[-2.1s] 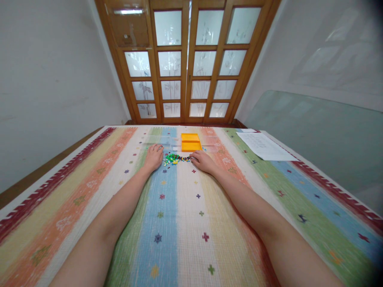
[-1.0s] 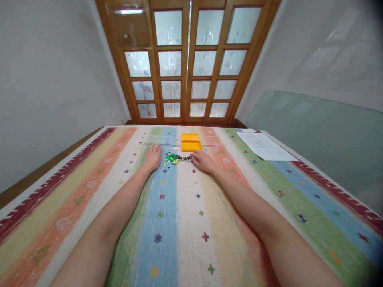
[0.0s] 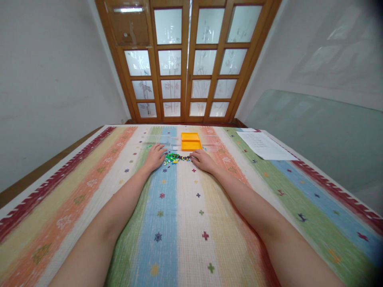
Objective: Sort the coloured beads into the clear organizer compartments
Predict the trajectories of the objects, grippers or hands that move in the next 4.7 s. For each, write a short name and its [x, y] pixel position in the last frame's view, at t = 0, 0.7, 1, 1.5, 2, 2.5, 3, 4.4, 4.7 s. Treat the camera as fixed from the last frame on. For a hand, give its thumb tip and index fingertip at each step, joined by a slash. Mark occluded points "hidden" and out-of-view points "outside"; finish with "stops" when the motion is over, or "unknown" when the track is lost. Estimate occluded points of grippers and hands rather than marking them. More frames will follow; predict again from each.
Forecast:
small green bead: hidden hidden hidden hidden [164, 154] [164, 154] [165, 155] [157, 146] [145, 144]
left hand: [165, 155]/[167, 151] [165, 158]/[169, 155] [164, 158]/[168, 156] [165, 158]/[167, 156] [164, 156]/[166, 155] [163, 156]/[165, 155] [164, 158]/[166, 157] [155, 149]/[158, 146] [143, 147]/[145, 143]

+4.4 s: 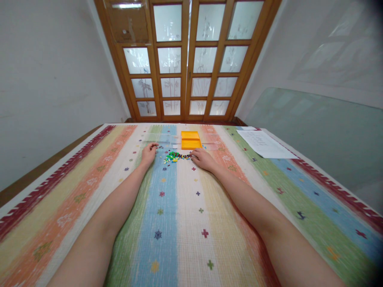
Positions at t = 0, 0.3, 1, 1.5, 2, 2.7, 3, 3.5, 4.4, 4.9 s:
small green bead: [157, 145] [145, 142] [149, 145] hidden hidden hidden hidden hidden hidden hidden
small blue bead: hidden hidden hidden hidden [186, 159] [201, 146] [207, 144] [206, 147] hidden hidden
left hand: [155, 147]/[158, 145] [143, 145]/[145, 141] [149, 148]/[151, 142] [162, 153]/[166, 152] [163, 153]/[167, 153] [162, 153]/[166, 153] [162, 153]/[166, 153] [162, 153]/[166, 153] [168, 168]/[168, 167] [167, 166]/[169, 166]
right hand: [192, 158]/[189, 157] [192, 158]/[190, 157] [191, 158]/[189, 157] [190, 160]/[189, 160] [188, 160]/[187, 160] [202, 148]/[199, 148] [209, 145]/[206, 143] [210, 146]/[209, 141] [203, 148]/[202, 143] [203, 148]/[201, 143]

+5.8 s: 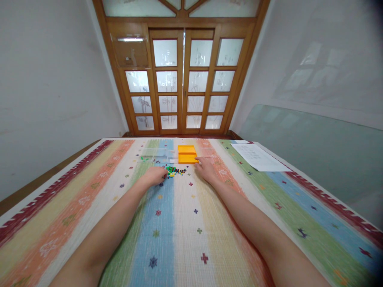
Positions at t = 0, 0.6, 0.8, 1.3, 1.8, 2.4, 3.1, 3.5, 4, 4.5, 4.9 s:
small black bead: hidden hidden hidden hidden hidden hidden hidden hidden hidden [170, 175] [164, 167]
left hand: [162, 178]/[164, 179] [162, 178]/[164, 179] [162, 179]/[165, 179] [160, 178]/[162, 179] [161, 179]/[164, 180] [162, 179]/[167, 179] [158, 176]/[162, 176] [163, 178]/[166, 178] [167, 177]/[168, 178] [167, 179]/[170, 179] [163, 169]/[165, 169]

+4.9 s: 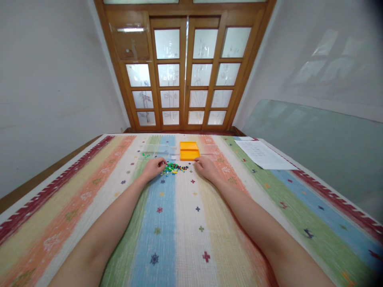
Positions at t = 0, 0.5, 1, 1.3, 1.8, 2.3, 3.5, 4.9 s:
small black bead: [166, 163] [158, 153] [158, 153] [159, 157] hidden hidden hidden hidden
small yellow bead: hidden hidden hidden hidden hidden [175, 170] [171, 158] [183, 150]
left hand: [165, 165]/[167, 165] [156, 155]/[157, 154] [156, 154]/[156, 153] [157, 155]/[157, 155] [161, 158]/[161, 157] [163, 160]/[164, 160] [161, 158]/[162, 159] [158, 156]/[159, 158]
right hand: [197, 163]/[194, 162] [195, 164]/[193, 163] [194, 164]/[192, 164] [192, 166]/[190, 166] [180, 175]/[177, 175] [175, 172]/[175, 172] [171, 161]/[170, 160] [185, 151]/[182, 151]

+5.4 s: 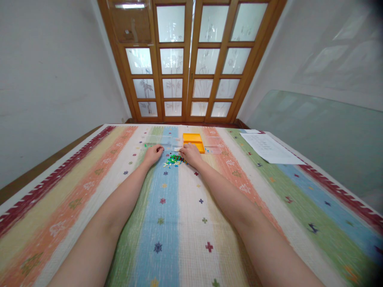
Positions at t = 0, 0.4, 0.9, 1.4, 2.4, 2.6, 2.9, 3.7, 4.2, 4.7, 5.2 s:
small white bead: hidden hidden hidden hidden hidden hidden hidden [170, 158] [171, 157] [174, 151] [175, 147]
left hand: [162, 149]/[164, 150] [165, 152]/[167, 152] [169, 156]/[172, 153] [168, 156]/[170, 155] [159, 146]/[160, 144] [159, 146]/[159, 141] [162, 148]/[164, 146] [163, 149]/[165, 148] [163, 150]/[166, 149] [163, 150]/[166, 149] [166, 150]/[169, 150]
right hand: [181, 153]/[180, 154] [182, 154]/[181, 155] [191, 144]/[190, 143] [189, 145]/[187, 145] [182, 149]/[181, 150] [182, 149]/[181, 150] [181, 151]/[179, 151] [171, 160]/[168, 161] [172, 160]/[169, 160] [175, 154]/[171, 153] [176, 152]/[172, 147]

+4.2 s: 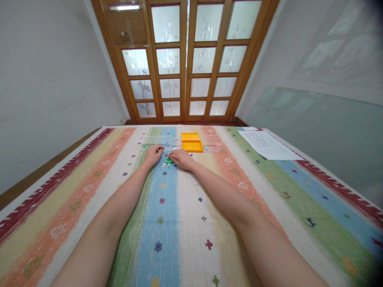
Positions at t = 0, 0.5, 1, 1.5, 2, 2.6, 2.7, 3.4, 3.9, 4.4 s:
small white bead: [169, 157] [172, 151] [173, 146] hidden hidden hidden hidden hidden hidden hidden
right hand: [171, 160]/[168, 160] [173, 154]/[169, 153] [175, 151]/[170, 147] [170, 154]/[168, 146] [167, 158]/[165, 150] [167, 159]/[165, 151] [167, 159]/[165, 151] [167, 159]/[165, 150] [167, 159]/[164, 151] [177, 150]/[175, 150]

